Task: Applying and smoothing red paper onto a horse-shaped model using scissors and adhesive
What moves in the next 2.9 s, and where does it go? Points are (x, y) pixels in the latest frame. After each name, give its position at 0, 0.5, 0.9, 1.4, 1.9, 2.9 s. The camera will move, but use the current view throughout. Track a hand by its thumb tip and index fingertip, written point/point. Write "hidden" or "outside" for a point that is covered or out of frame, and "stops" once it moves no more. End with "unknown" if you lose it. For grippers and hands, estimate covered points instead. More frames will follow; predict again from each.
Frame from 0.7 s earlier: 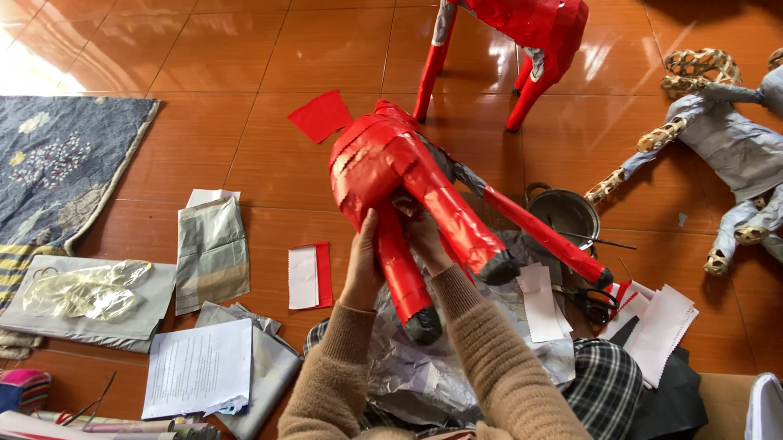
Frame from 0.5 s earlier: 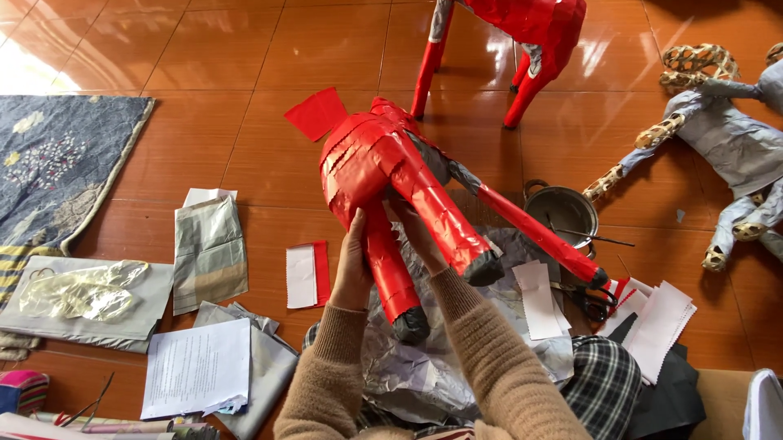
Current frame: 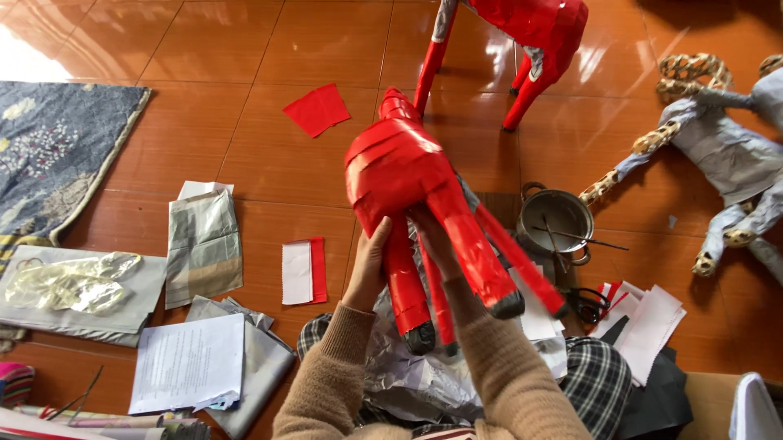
red paper-covered horse model: (398, 171) (433, 180) (435, 183) (440, 186) (445, 185) (482, 142)
left hand: (395, 212)/(393, 218) (431, 222)/(421, 219) (426, 220)/(381, 206) (436, 218)/(386, 195) (435, 226)/(393, 200) (385, 259)/(370, 246)
right hand: (449, 206)/(450, 205) (461, 211)/(453, 193) (457, 215)/(450, 182) (465, 186)/(476, 144) (474, 183)/(486, 145) (501, 327)/(493, 292)

